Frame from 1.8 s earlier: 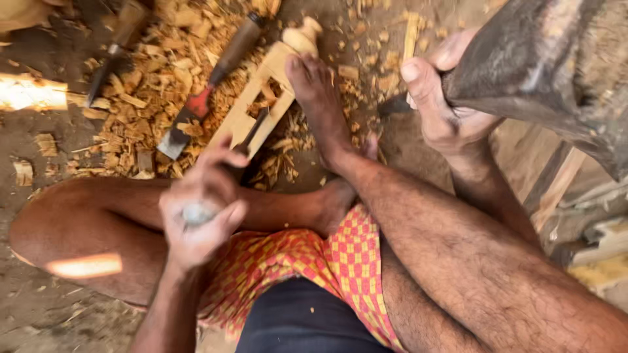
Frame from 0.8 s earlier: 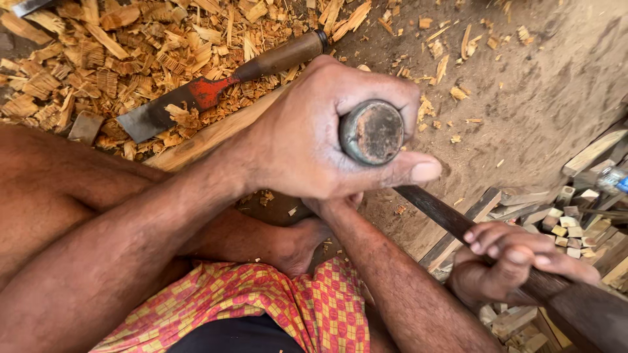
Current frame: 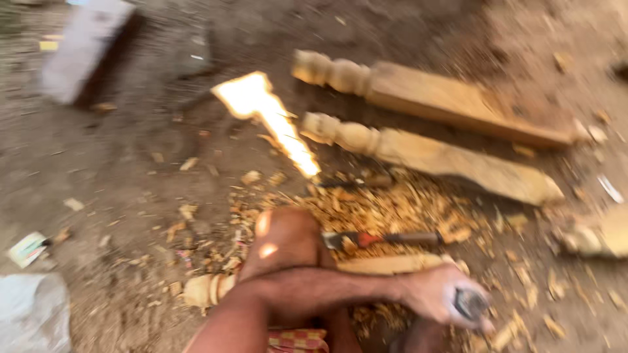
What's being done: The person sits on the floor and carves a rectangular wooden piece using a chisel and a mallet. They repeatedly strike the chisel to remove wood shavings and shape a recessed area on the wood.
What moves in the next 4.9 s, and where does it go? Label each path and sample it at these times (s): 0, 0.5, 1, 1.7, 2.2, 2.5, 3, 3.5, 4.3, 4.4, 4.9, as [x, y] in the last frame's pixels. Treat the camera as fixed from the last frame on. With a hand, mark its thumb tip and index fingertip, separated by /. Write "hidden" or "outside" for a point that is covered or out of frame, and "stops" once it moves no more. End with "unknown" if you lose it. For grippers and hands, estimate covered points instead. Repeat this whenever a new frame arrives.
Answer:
dark narrow chisel with metal-ringed handle: [468, 302] [512, 283] [407, 303] [467, 273] [455, 286] [456, 312] [475, 278] [411, 285] [455, 317] [462, 322] [343, 314]
left hand: [486, 339]/[488, 320] [557, 310]/[543, 284] [424, 345]/[406, 327] [509, 312]/[480, 284] [489, 315]/[456, 295] [491, 338]/[463, 320] [485, 323]/[480, 299] [460, 335]/[446, 308] outside/[486, 335] outside/[500, 331] [368, 348]/[348, 341]

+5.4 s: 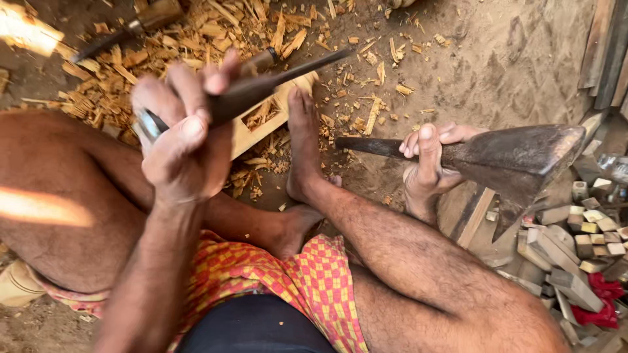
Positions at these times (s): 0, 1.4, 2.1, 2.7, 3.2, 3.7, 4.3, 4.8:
dark narrow chisel with metal-ringed handle: [250, 93] [149, 67] stops
iron adze hammer with dark handle: [456, 157] [466, 203] [455, 190] [462, 176] [452, 158] [452, 135] [465, 154] [449, 153]
pale turned wooden leg with mortises: [245, 129] [245, 129] [245, 129] [245, 129] [245, 129] [245, 129] [205, 138] [210, 88]
left hand: [208, 133]/[189, 137] [249, 113]/[254, 114] [254, 164]/[237, 159] [296, 186]/[294, 140] [277, 208]/[263, 170] [291, 202]/[296, 200] [201, 156]/[182, 116] [179, 58]/[217, 58]
right hand: [301, 99]/[303, 90] [444, 174]/[467, 182] [441, 159]/[460, 168] [448, 145]/[465, 155] [433, 132]/[452, 138] [433, 113]/[447, 115] [433, 137]/[458, 125] [412, 141]/[430, 129]

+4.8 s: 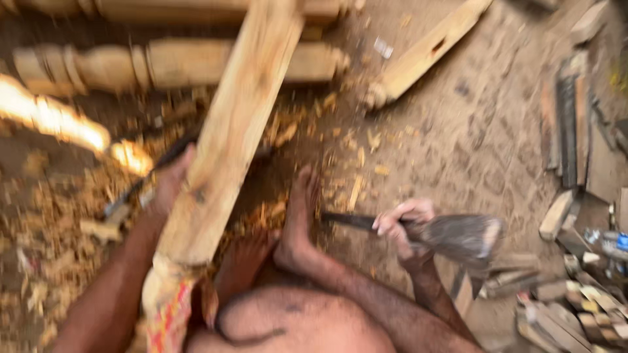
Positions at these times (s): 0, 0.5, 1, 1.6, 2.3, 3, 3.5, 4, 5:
iron adze hammer with dark handle: [420, 231] [433, 243] [427, 253] [433, 243] [436, 240] [437, 248] [433, 232] stops
pale turned wooden leg with mortises: [211, 172] [131, 161] [181, 221] [164, 231] [161, 218] [148, 220] [165, 229] [182, 220] [167, 245]
left hand: [188, 149]/[220, 147] [122, 144]/[150, 145] [180, 258]/[168, 211] [266, 249]/[275, 230] [268, 254]/[272, 240] [268, 258]/[262, 239] [217, 216]/[205, 197] [190, 227]/[197, 189] [228, 226]/[229, 174]
right hand: [387, 220]/[401, 210] [402, 223]/[416, 216] [401, 230]/[414, 227] [407, 223]/[420, 221] [412, 215]/[424, 213] [418, 222]/[432, 223] [415, 203]/[426, 203] unknown

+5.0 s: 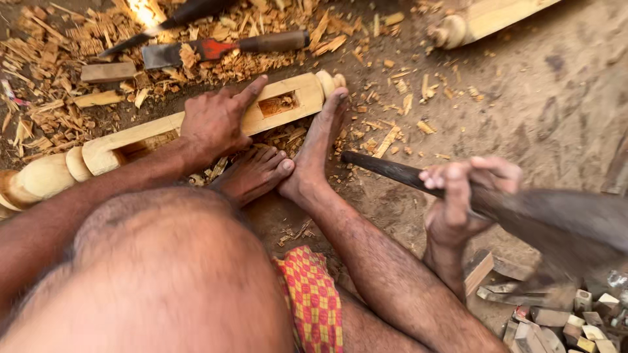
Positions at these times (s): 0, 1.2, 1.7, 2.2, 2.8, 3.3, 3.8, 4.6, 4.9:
dark narrow chisel with metal-ringed handle: [172, 22] [172, 22] [172, 22] [172, 22] [172, 22] [172, 22] [197, 21] outside [354, 37]
iron adze hammer with dark handle: [486, 199] hidden [472, 249] [502, 207] [486, 222] [495, 198] [504, 159] [513, 192] [509, 226]
pale turned wooden leg with mortises: [177, 135] [213, 129] stops
left hand: [245, 138]/[262, 78] [191, 332]/[184, 339] unknown
right hand: [456, 172]/[480, 166] [445, 143]/[468, 132] [279, 146]/[316, 104] [478, 182]/[487, 174] [468, 197]/[476, 196] [481, 168]/[487, 155] [496, 132]/[495, 147] [498, 173]/[487, 180] [497, 201]/[471, 225]

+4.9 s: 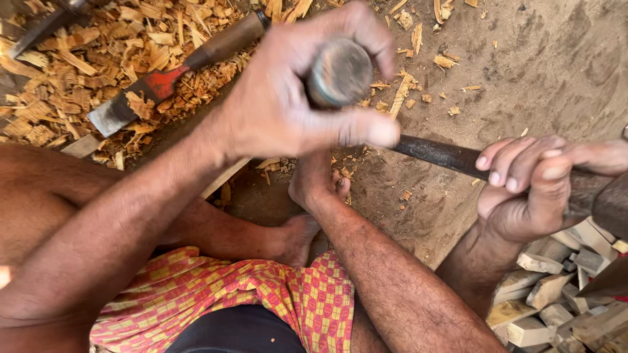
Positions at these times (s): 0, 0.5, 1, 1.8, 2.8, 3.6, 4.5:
dark narrow chisel with metal-ringed handle: [337, 75] [387, 44] [380, 74] [394, 60] [382, 53] [372, 49] [200, 201]
iron adze hammer with dark handle: [574, 191] [523, 207] [532, 215] [493, 171] [476, 189] [472, 167] [418, 149]
left hand: [389, 134]/[372, 85] [408, 70]/[421, 24] [415, 116]/[384, 82] [390, 92]/[384, 80] [387, 87]/[376, 77] [365, 84]/[358, 71] [227, 234]/[182, 237]
right hand: [558, 165]/[522, 189] [498, 186]/[518, 177] [499, 202]/[489, 196] [302, 129]/[308, 128] [409, 139]/[419, 132] [389, 136]/[399, 117] [376, 166]/[390, 148]

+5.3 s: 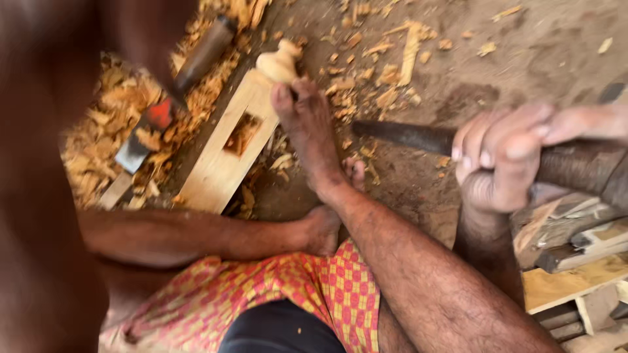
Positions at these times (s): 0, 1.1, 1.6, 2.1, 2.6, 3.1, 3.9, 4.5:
dark narrow chisel with metal-ringed handle: [152, 61] [375, 54] [370, 5] [367, 17] [139, 126] [345, 33] outside outside
iron adze hammer with dark handle: [549, 163] [519, 76] [464, 59] [526, 87] [597, 149] [615, 174] outside outside
left hand: outside/[151, 17] [388, 84]/[384, 65] [385, 46]/[374, 41] [371, 46]/[367, 38] [243, 120]/[209, 134] [377, 66]/[350, 64] [400, 18]/[395, 4] [399, 27]/[387, 17]
right hand: [508, 144]/[509, 147] [297, 114]/[305, 128] [299, 109]/[306, 125] [275, 109]/[293, 124] [522, 117]/[542, 99] outside/[576, 146] [295, 116]/[307, 124] [271, 120]/[283, 124]

